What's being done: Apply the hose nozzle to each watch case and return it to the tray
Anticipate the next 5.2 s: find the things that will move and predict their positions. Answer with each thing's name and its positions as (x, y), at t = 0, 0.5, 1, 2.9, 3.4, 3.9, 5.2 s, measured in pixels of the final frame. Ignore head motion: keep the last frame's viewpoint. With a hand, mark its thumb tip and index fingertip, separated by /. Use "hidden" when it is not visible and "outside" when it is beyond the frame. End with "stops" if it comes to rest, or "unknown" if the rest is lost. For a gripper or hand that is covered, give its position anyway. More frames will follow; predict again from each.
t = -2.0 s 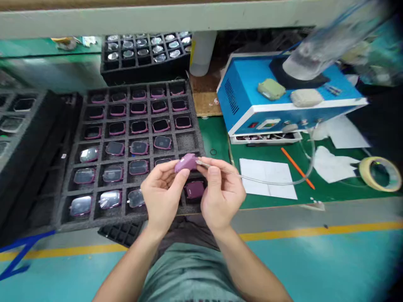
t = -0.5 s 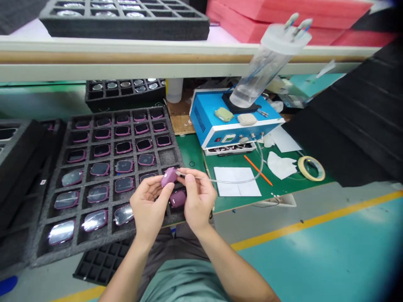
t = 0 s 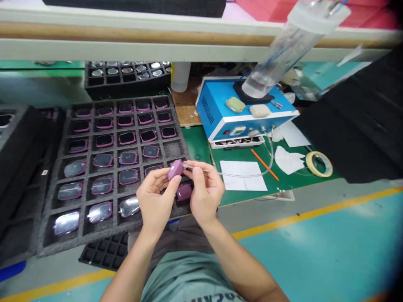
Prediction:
purple watch case: (176, 169) (174, 168) (173, 169) hidden (173, 151) stops
purple watch case: (168, 132) (168, 132) (168, 132) hidden hidden (172, 171) (177, 173)

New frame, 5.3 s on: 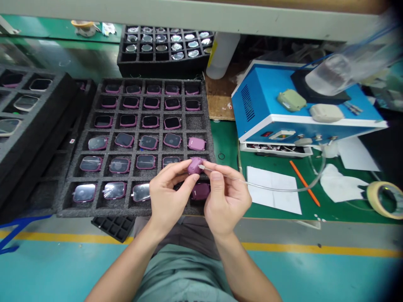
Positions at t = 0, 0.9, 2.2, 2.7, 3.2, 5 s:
purple watch case: (195, 166) (195, 164) (196, 162) (194, 162) (195, 166) (196, 121)
left hand: (200, 175)/(195, 161) (198, 174)/(194, 160) (198, 172)/(191, 158) (199, 171)/(191, 156) (198, 174)/(195, 160) (197, 107)/(196, 102)
right hand: (215, 172)/(212, 168) (214, 170)/(210, 165) (217, 165)/(210, 162) (218, 163)/(211, 161) (216, 169)/(210, 166) (218, 173)/(217, 168)

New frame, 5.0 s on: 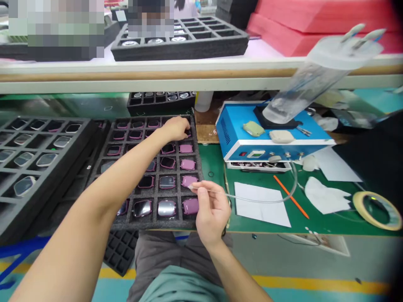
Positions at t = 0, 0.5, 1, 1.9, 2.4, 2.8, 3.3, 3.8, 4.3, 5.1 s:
purple watch case: (186, 132) (175, 180) (172, 181) (185, 185) stops
left hand: (189, 135)/(189, 132) (174, 178)/(176, 171) (177, 185)/(170, 180) (187, 192)/(184, 179) stops

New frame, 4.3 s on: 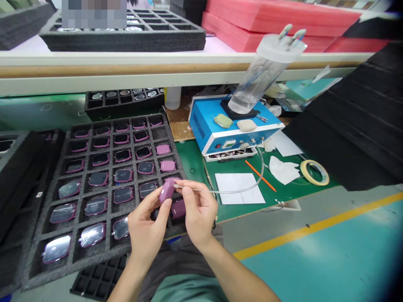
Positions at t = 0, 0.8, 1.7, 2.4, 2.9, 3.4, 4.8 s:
purple watch case: (167, 190) (166, 191) (162, 160) (160, 135) stops
purple watch case: (157, 121) (157, 121) (157, 121) (156, 121) (165, 190) stops
left hand: (170, 199)/(166, 186) (170, 199)/(165, 186) (162, 164)/(164, 154) (157, 126)/(158, 122) (167, 196)/(161, 185) (172, 200)/(170, 189) (173, 201)/(170, 188)

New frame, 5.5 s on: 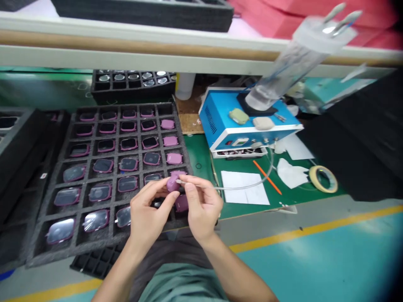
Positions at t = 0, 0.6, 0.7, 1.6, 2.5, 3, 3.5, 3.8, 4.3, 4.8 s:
clear hose with nozzle: (181, 182) (182, 181) (182, 181) (181, 182) (182, 182) (182, 185) (190, 188) (189, 192) (184, 186) (184, 183)
purple watch case: (173, 184) (174, 183) (174, 183) (173, 183) (174, 183) (167, 111) stops
purple watch case: (161, 214) (161, 214) (161, 214) (161, 214) (161, 214) (161, 214) (161, 214) (162, 206) (160, 188) (168, 186)
left hand: (178, 191)/(176, 179) (178, 190)/(175, 178) (178, 190)/(175, 178) (177, 191)/(176, 179) (178, 190)/(177, 179) (164, 112)/(171, 109) (158, 200)/(161, 194) (160, 209)/(166, 202) (166, 189)/(154, 187) (176, 191)/(167, 179)
right hand: (189, 183)/(186, 180) (188, 182)/(186, 179) (188, 183)/(186, 179) (189, 183)/(186, 181) (189, 183)/(186, 180) (190, 188)/(187, 186) (198, 189)/(196, 185) (200, 189)/(198, 185) (192, 188)/(188, 185) (191, 187)/(188, 182)

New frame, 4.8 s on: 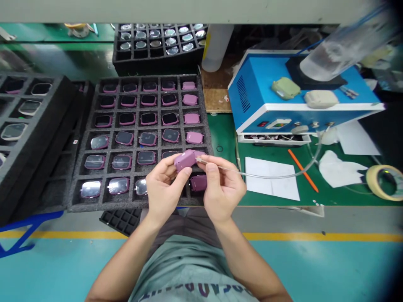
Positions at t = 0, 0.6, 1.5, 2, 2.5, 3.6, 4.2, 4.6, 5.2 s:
clear hose with nozzle: (201, 159) (202, 160) (201, 157) (203, 156) (202, 156) (205, 154) (202, 158) (204, 163) (208, 163)
purple watch case: (185, 160) (185, 161) (183, 159) (183, 160) (182, 159) (181, 156) (181, 160) (178, 190) (173, 186)
left hand: (193, 167)/(183, 155) (193, 168)/(184, 155) (193, 167)/(184, 154) (193, 168)/(182, 154) (194, 167)/(182, 154) (192, 163)/(179, 151) (194, 163)/(182, 152) (177, 191)/(180, 182) (171, 157)/(175, 155)
right hand: (209, 164)/(206, 159) (210, 164)/(206, 159) (209, 161)/(205, 157) (209, 160)/(206, 156) (209, 159)/(205, 156) (211, 156)/(203, 154) (212, 157)/(204, 155) (216, 165)/(212, 162) (223, 163)/(224, 157)

